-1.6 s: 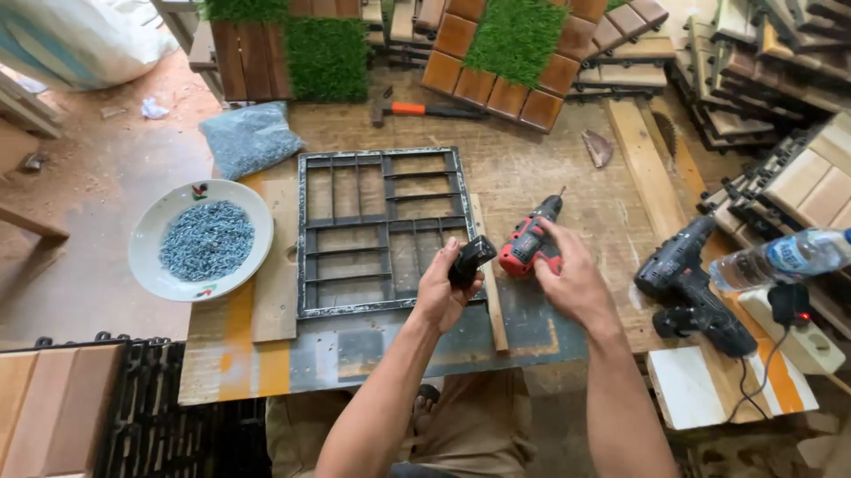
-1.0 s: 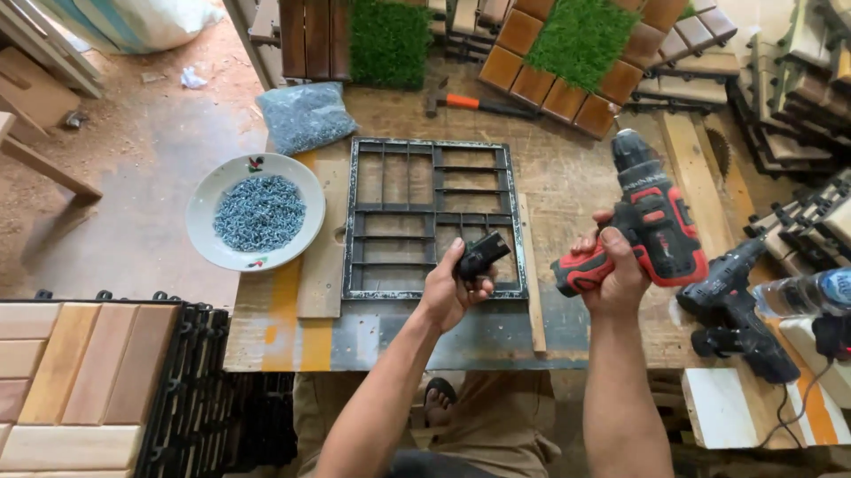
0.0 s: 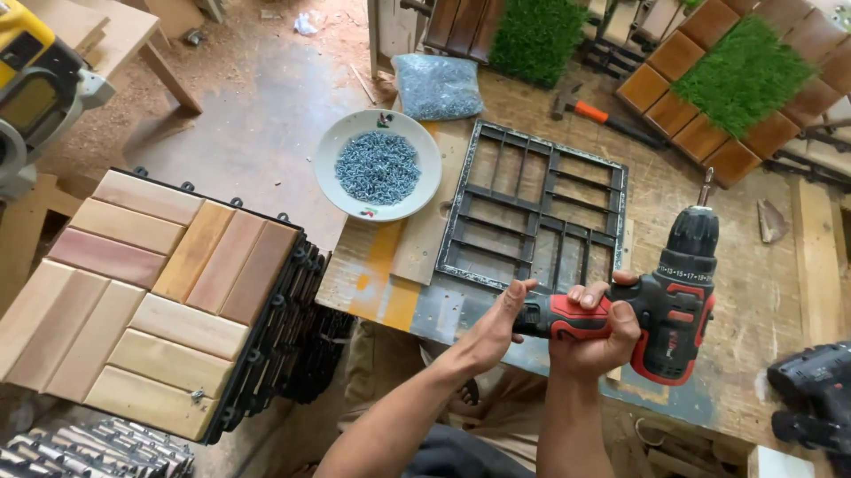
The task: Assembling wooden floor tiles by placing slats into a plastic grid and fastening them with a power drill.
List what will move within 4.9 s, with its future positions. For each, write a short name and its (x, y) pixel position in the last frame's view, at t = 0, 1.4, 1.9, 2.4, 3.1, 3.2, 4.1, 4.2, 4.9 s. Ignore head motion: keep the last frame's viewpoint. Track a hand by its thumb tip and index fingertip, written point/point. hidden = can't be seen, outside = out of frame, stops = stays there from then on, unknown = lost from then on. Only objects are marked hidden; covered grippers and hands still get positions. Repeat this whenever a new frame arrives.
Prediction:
red and black cordless drill: (665, 305) (559, 321) (666, 283) hidden hidden hidden (672, 297) stops
black drill battery: (529, 315) hidden hidden hidden hidden hidden (708, 375) stops
pale wooden slat: (149, 402) (149, 402) (149, 402) (149, 402) (149, 402) (132, 396) (398, 287) (459, 273) (495, 262)
left hand: (519, 281)/(538, 285) (554, 219)/(547, 242) (528, 295)/(524, 277) (499, 308)/(496, 280) (111, 434)/(71, 423) (104, 418)/(69, 405) (355, 308)/(343, 284) (420, 282)/(411, 260) (477, 269)/(469, 241)
right hand: (621, 309)/(625, 274) (530, 337)/(584, 294) (660, 317)/(689, 263) unknown

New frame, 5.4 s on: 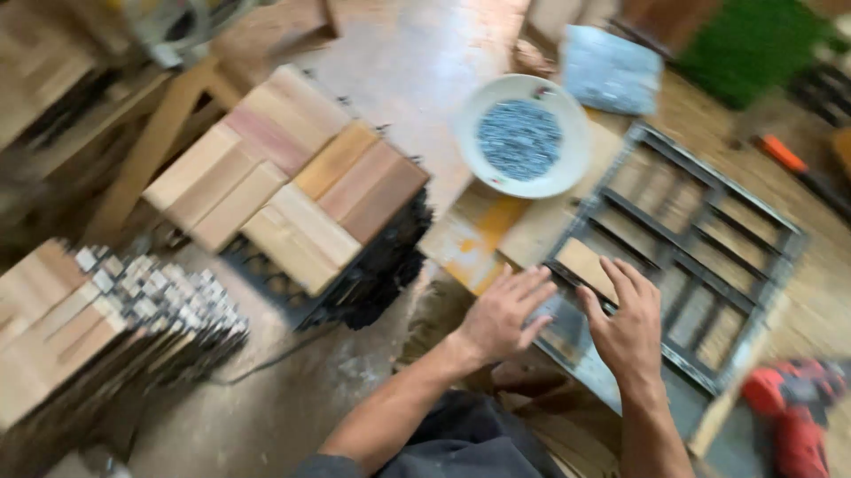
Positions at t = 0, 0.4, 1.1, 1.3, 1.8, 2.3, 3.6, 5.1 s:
pale wooden slat: (290, 250) (290, 250) (338, 254) (418, 246) (610, 245) (621, 248) (615, 270) (615, 270)
whitish wooden slat: (316, 223) (316, 223) (316, 223) (316, 223) (316, 223) (316, 223) (334, 239) (631, 246)
left hand: (547, 316)/(551, 284) (259, 304)/(259, 283) (302, 238)/(276, 217) (392, 228)/(375, 205) (596, 238)/(578, 210) (613, 273)/(605, 238) (306, 237)/(284, 200) (574, 286)/(575, 258)
right hand: (577, 289)/(602, 258) (303, 298)/(315, 255) (382, 247)/(364, 233) (448, 272)/(444, 239) (628, 272)/(639, 251) (624, 292)/(646, 262) (367, 233)/(353, 218) (608, 261)/(628, 242)

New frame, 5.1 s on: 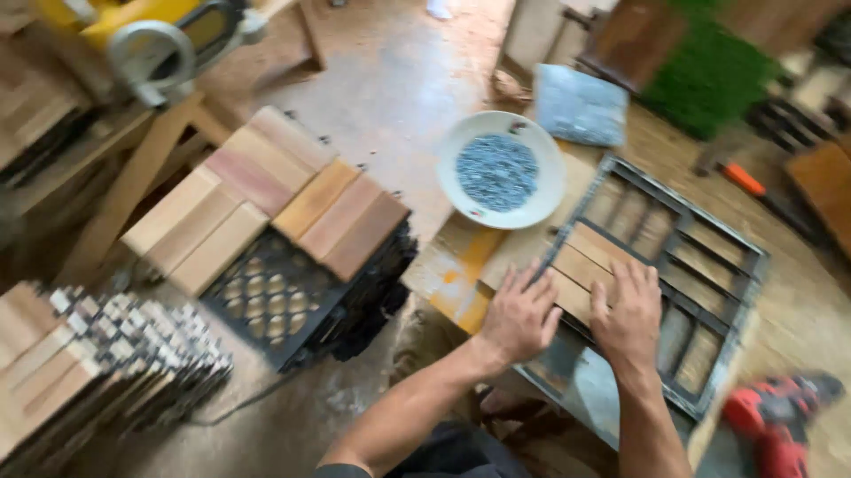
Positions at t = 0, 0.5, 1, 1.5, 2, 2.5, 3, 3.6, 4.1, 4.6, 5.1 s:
dark brown wooden slat: (366, 235) (361, 240) (381, 267) (634, 256) (678, 222) (647, 259) (656, 248) stops
pinkish wooden slat: (340, 216) (340, 216) (340, 216) (340, 216) (340, 216) (340, 216) (340, 216) (354, 226) (652, 218) (636, 223) (641, 224)
left hand: (559, 312)/(558, 284) (328, 274)/(310, 253) (342, 285)/(335, 270) (602, 236)/(613, 235) (654, 218)/(682, 209) (663, 251)/(675, 224) (542, 274)/(557, 250) (349, 273)/(315, 250) (604, 232)/(615, 204) (646, 227)/(643, 199) (647, 236)/(649, 208)
right hand: (591, 285)/(609, 266) (338, 265)/(375, 188) (400, 272)/(402, 220) (641, 278)/(650, 252) (646, 247)/(664, 238) (627, 282)/(654, 266) (555, 261)/(568, 230) (379, 201)/(404, 180) (642, 254)/(659, 231) (603, 264)/(617, 242) (598, 282)/(624, 257)

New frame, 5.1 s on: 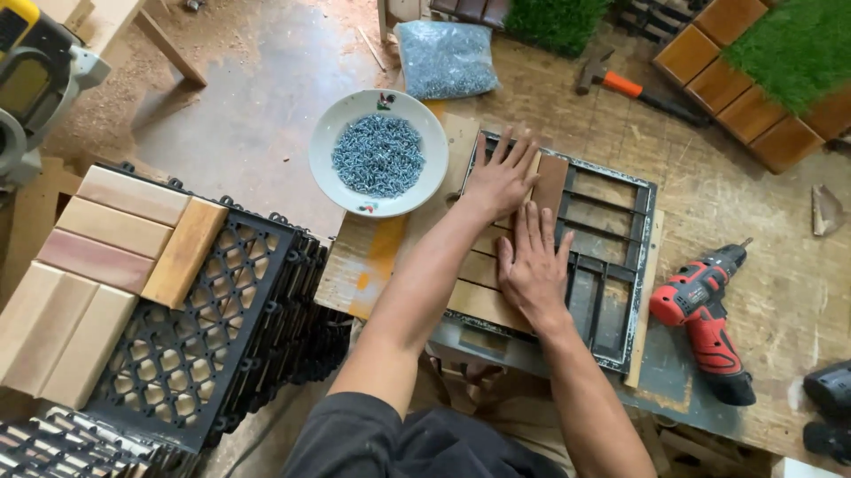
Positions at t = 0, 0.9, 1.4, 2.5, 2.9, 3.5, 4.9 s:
pinkish wooden slat: (531, 170) (517, 186) stops
orange-toned wooden slat: (185, 251) (180, 255) (429, 205) (499, 168) (488, 179) stops
light tan wooden slat: (90, 345) (90, 345) (90, 345) (90, 345) (90, 345) (83, 342) (574, 292)
left hand: (539, 180)/(535, 151) (211, 302)/(156, 299) (391, 209)/(375, 174) (513, 202)/(510, 180) (238, 284)/(204, 266) (108, 364)/(59, 373) (544, 286)/(545, 262)
right hand: (502, 242)/(519, 209) (203, 234)/(204, 201) (462, 228)/(468, 201) (468, 254)/(483, 228) (301, 244)/(288, 220) (145, 332)/(106, 290) (565, 322)/(587, 300)

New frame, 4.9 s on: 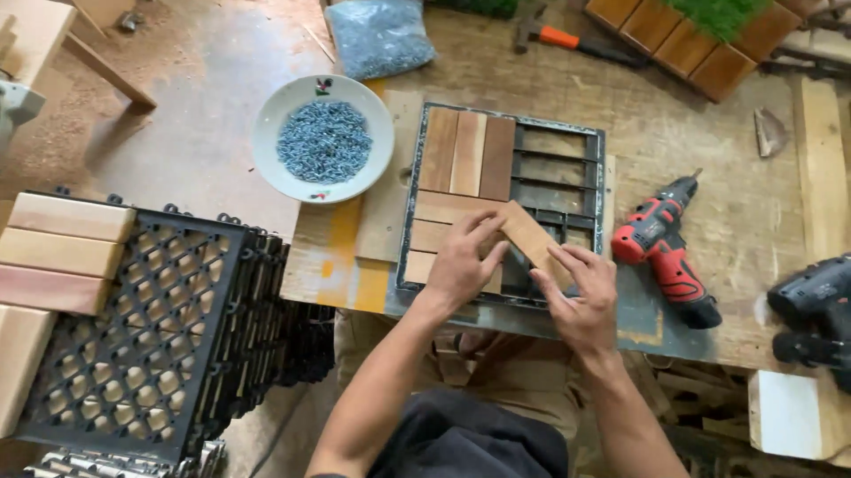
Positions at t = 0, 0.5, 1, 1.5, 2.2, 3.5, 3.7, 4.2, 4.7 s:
light tan wooden slat: (535, 243) (520, 251) (521, 246) (515, 252) stops
light tan wooden slat: (19, 365) (19, 365) (19, 365) (19, 365) (5, 385) (269, 280) (430, 257) (554, 246) (552, 250)
left hand: (506, 242)/(504, 219) (514, 242)/(527, 221) (527, 256)/(533, 220) (496, 302)/(509, 277) (44, 398)/outside (268, 292)/(240, 266) (417, 251)/(415, 221) (535, 235)/(561, 217) (561, 245)/(561, 212)
right hand: (529, 273)/(546, 248) (509, 306)/(520, 272) (513, 291)/(525, 266) (495, 253)/(493, 229) (57, 369)/outside (293, 302)/(281, 273) (441, 287)/(431, 246) (527, 284)/(551, 248) (539, 295)/(558, 255)

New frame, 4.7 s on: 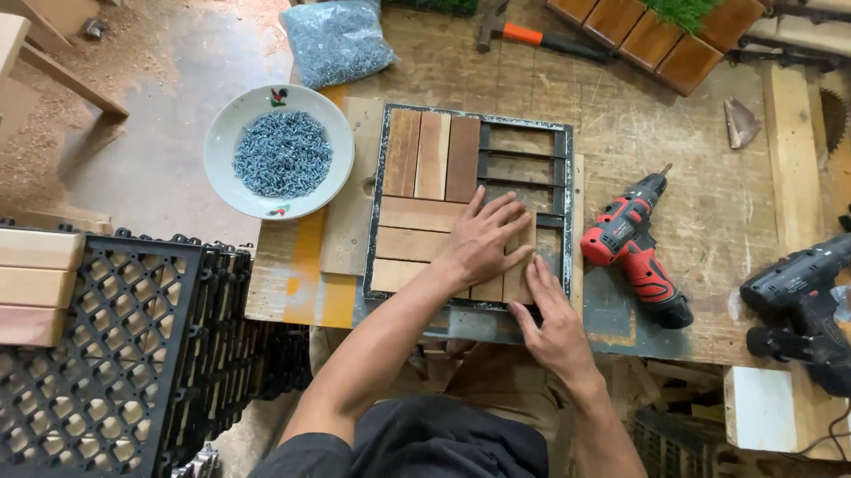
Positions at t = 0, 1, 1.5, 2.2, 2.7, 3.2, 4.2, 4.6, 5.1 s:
light tan wooden slat: (520, 259) (503, 276) (503, 276) (503, 276) (503, 276) (503, 276) (503, 276) (503, 276) hidden
light tan wooden slat: outside outside outside (55, 390) (524, 264) (553, 268) (545, 252) (513, 262) hidden
left hand: (532, 251)/(530, 217) (262, 348)/(240, 323) outside (34, 368)/(29, 358) (525, 225)/(519, 203) (565, 244)/(555, 212) (541, 308)/(535, 241) (431, 322)/(420, 280) outside
right hand: (509, 305)/(526, 264) (313, 297)/(295, 262) (44, 387)/outside (149, 378)/(94, 347) (509, 303)/(529, 279) (536, 312)/(550, 290) (556, 260)/(540, 227) (419, 214)/(402, 189) (66, 356)/(45, 310)

